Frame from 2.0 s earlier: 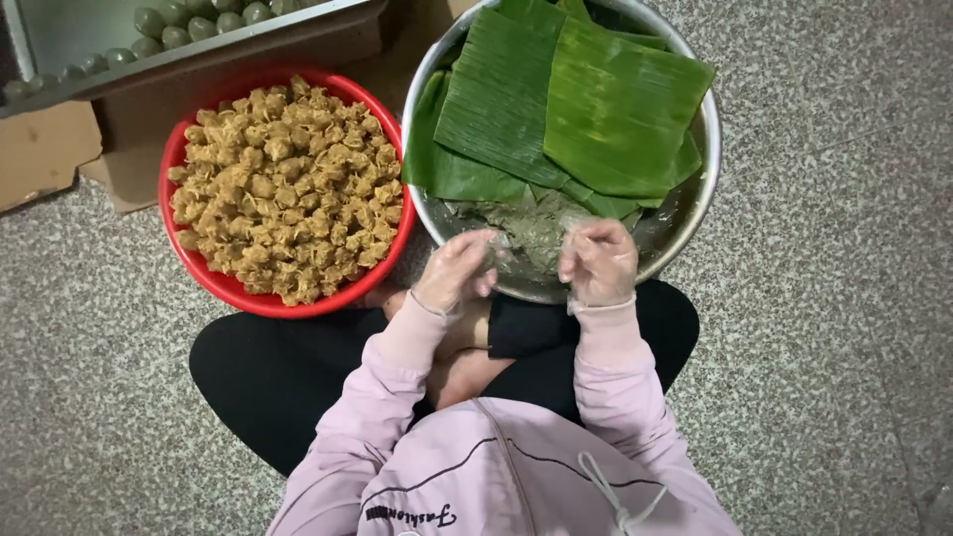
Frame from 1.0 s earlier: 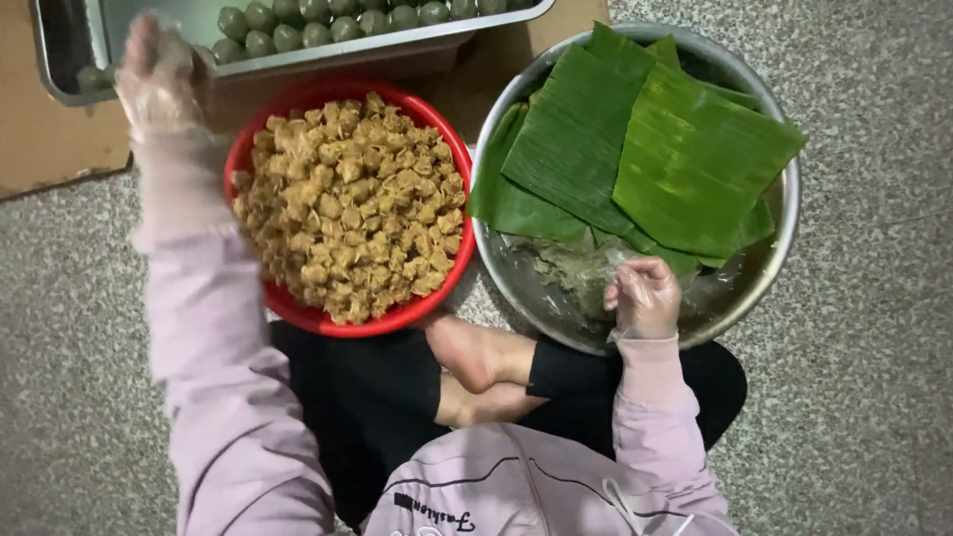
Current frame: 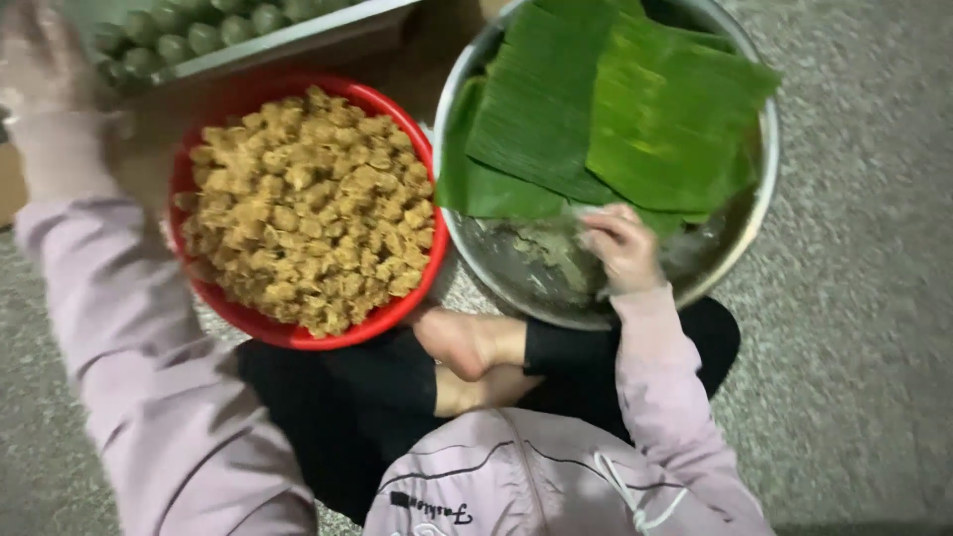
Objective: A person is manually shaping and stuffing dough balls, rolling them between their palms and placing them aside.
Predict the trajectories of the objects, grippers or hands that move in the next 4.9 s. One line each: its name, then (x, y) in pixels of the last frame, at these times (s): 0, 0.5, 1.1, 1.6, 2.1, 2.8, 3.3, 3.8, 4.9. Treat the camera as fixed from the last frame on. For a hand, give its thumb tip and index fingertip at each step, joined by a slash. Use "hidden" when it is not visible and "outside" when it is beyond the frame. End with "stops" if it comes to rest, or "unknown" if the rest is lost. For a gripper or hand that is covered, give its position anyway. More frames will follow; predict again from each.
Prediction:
green dough ball: hidden hidden hidden hidden (542, 262) (555, 276) (564, 287) (485, 311) (452, 321)
left hand: (114, 96)/outside (461, 245)/(458, 209) (547, 241)/(546, 246) (514, 243)/(513, 246) (521, 232)/(523, 237) (531, 236)/(571, 229) (575, 310)/(574, 281) (460, 312)/(485, 295) (460, 325)/(462, 310)
right hand: (588, 236)/(582, 223) (540, 276)/(518, 249) (533, 279)/(535, 249) (543, 256)/(547, 254) (558, 273)/(558, 261) (529, 252)/(556, 190) (565, 282)/(572, 223) (478, 318)/(472, 283) (465, 333)/(460, 312)

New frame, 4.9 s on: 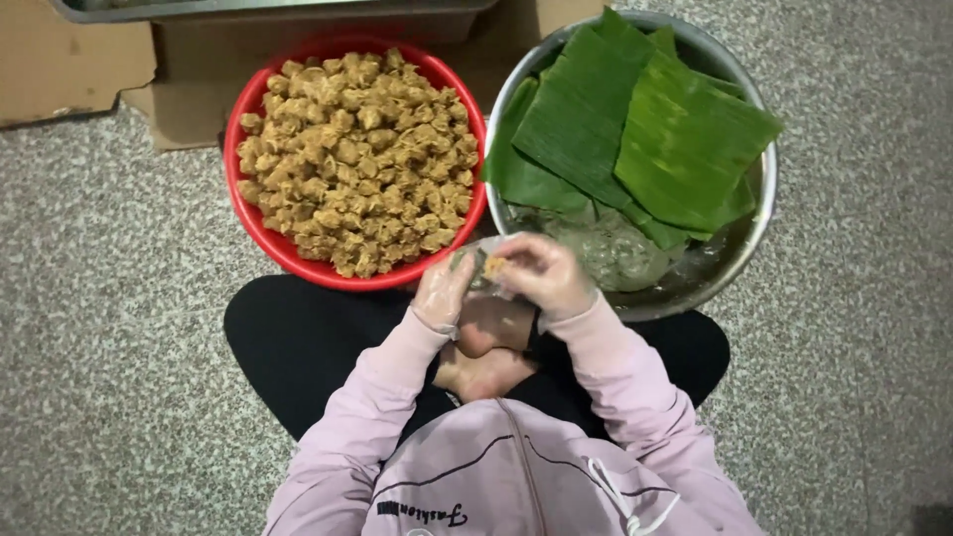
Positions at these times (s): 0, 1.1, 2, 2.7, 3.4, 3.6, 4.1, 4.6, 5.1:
green dough ball: (476, 270) (532, 286) (543, 283) (553, 288) (544, 279) (539, 279) (567, 270) stops
yellow filling lump: (494, 266) (531, 284) (542, 280) hidden hidden hidden hidden hidden hidden
left hand: (485, 273)/(486, 262) (541, 289)/(545, 268) (553, 285)/(554, 254) (550, 304)/(554, 276) (548, 293)/(547, 278) (526, 264)/(546, 259) (551, 258)/(551, 255) (591, 294)/(583, 250) (580, 290)/(582, 259)
right hand: (496, 273)/(495, 253) (537, 310)/(542, 275) (520, 307)/(548, 263) (543, 295)/(557, 272) (596, 276)/(601, 267) (587, 264)/(595, 243) (559, 285)/(575, 259) (582, 266)/(585, 257) (587, 271)/(590, 259)

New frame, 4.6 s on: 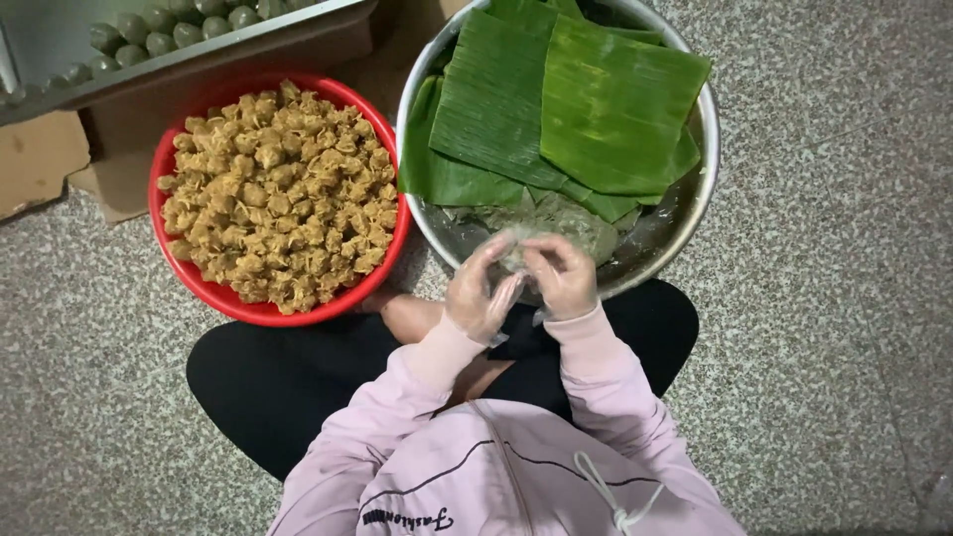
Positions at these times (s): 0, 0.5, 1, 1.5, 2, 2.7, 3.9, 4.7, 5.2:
green dough ball: (511, 256) (511, 258) (515, 262) hidden hidden (508, 248) (483, 243) (480, 250) hidden
left hand: (528, 280)/(509, 237) (515, 277)/(509, 246) (503, 252)/(508, 233) (511, 231)/(531, 196) (464, 236)/(493, 212) (488, 226)/(517, 214) (471, 241)/(476, 219) (475, 243)/(479, 225) (441, 228)/(500, 210)
right hand: (521, 252)/(522, 242) (530, 255)/(530, 242) (528, 263)/(533, 248) (493, 245)/(503, 192) (508, 216)/(520, 170) (563, 237)/(554, 227) (489, 253)/(476, 235) (533, 261)/(514, 235) (442, 298)/(472, 210)

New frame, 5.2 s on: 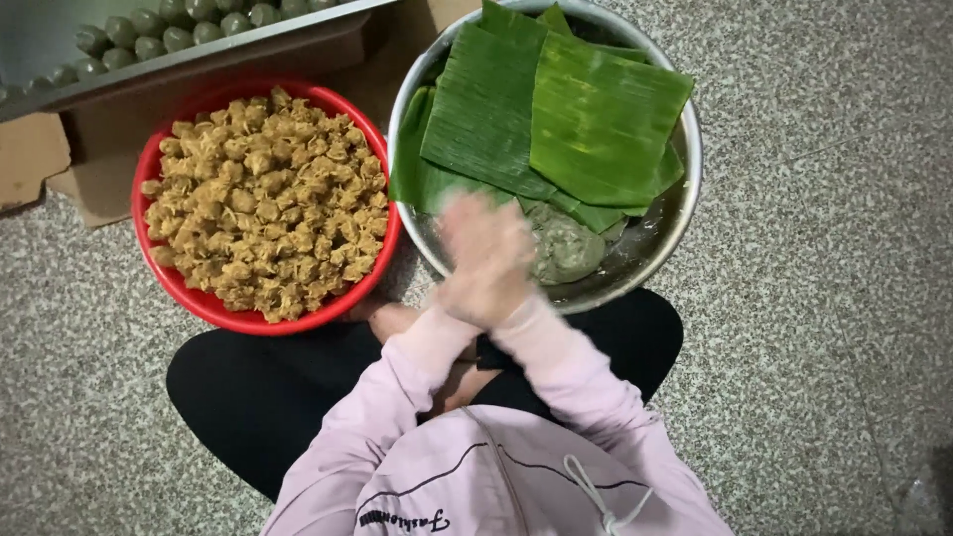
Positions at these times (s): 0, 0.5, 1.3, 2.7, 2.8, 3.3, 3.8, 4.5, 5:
green dough ball: hidden hidden (354, 210) hidden hidden hidden hidden (53, 43) (53, 43)
green dough ball: hidden hidden hidden hidden hidden hidden hidden (552, 246) (520, 253)
left hand: (438, 226)/(497, 210) (447, 216)/(495, 198) (356, 201)/(380, 195) (224, 102)/(239, 74) (341, 157)/(347, 154) (493, 238)/(498, 234) (540, 232)/(533, 240) (534, 225)/(529, 232) (523, 250)/(521, 231)
right hand: (441, 295)/(475, 209) (526, 236)/(515, 193) (571, 204)/(572, 191) (557, 238)/(527, 214) (555, 252)/(520, 229) (545, 251)/(543, 246) (534, 261)/(542, 220) (525, 251)/(537, 234) (509, 272)/(520, 228)

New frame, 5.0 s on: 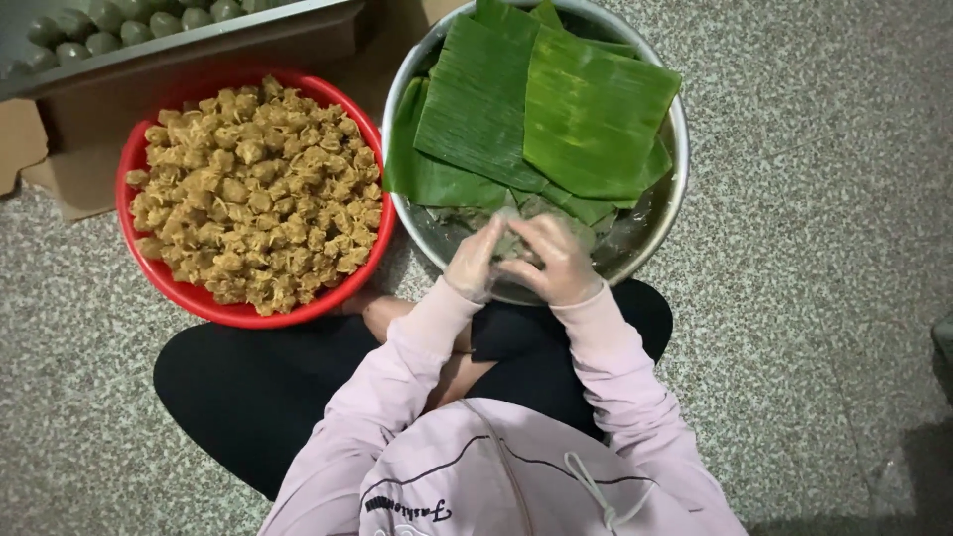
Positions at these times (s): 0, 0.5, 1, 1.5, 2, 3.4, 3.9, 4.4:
green dough ball: (511, 247) (519, 252) (509, 240) (493, 237) (497, 245) (367, 260) (423, 269) (478, 265)
yellow filling lump: hidden hidden hidden hidden hidden (389, 216) (429, 274) (478, 272)
left hand: (514, 244)/(511, 224) (501, 226)/(513, 232) (493, 236)/(498, 222) (493, 237)/(501, 224) (482, 251)/(501, 252) (371, 276)/(360, 260) (457, 328)/(443, 270) (473, 283)/(467, 239)
right hand: (499, 266)/(510, 223) (534, 247)/(536, 234) (531, 260)/(535, 223) (512, 251)/(512, 200) (489, 253)/(497, 227) (388, 235)/(370, 202) (439, 285)/(433, 269) (477, 287)/(481, 252)

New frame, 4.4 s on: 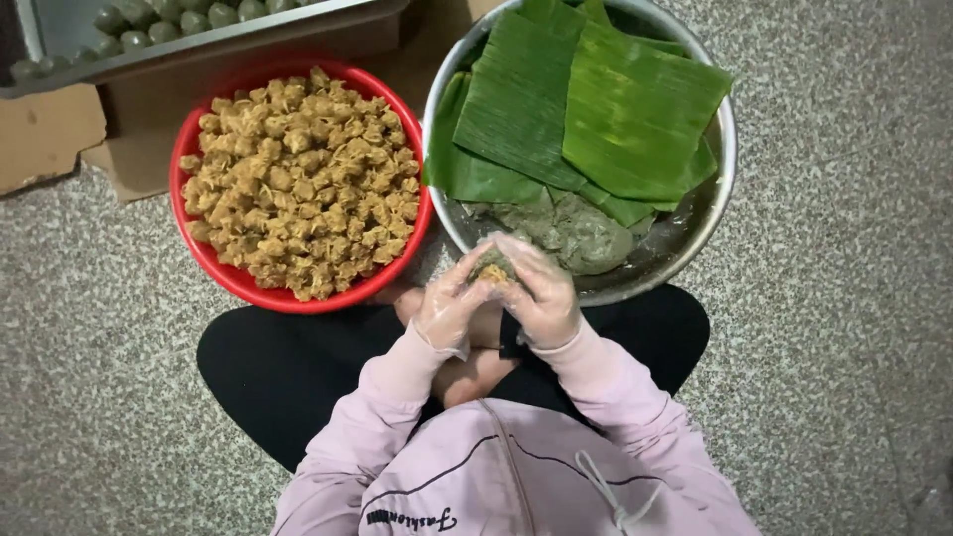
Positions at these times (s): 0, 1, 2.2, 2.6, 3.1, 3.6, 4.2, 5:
green dough ball: (494, 266) (499, 273) (508, 284) (509, 284) (497, 279) (504, 285) (502, 278) hidden
left hand: (490, 284)/(486, 240) (492, 268)/(497, 250) (503, 295)/(504, 270) (507, 304)/(505, 267) (504, 288)/(506, 270) (488, 274)/(489, 265) (495, 265)/(503, 253) (455, 257)/(508, 215)
right hand: (492, 289)/(496, 254) (500, 291)/(504, 271) (507, 297)/(516, 278) (485, 297)/(503, 255) (545, 276)/(550, 259) (483, 297)/(491, 262) (501, 277)/(502, 262) (460, 312)/(464, 251)

